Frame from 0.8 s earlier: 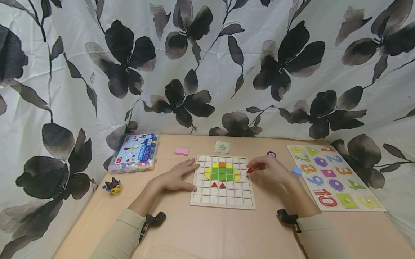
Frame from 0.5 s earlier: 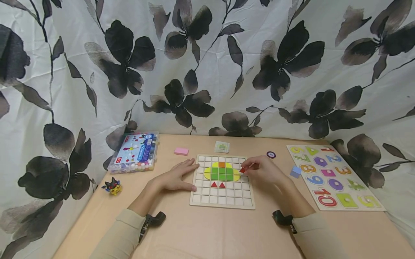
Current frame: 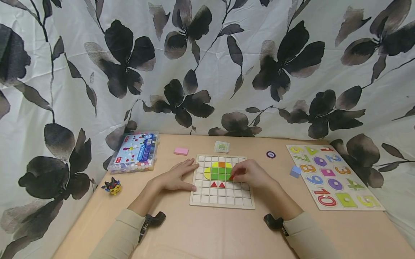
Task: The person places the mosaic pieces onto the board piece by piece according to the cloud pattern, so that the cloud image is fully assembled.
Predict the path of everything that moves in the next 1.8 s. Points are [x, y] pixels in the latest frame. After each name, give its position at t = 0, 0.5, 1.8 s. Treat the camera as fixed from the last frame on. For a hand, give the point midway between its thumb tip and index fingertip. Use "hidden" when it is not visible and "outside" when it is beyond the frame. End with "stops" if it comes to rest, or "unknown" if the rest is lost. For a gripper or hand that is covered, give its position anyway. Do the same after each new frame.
right hand: [230, 179] [228, 186] [228, 189]

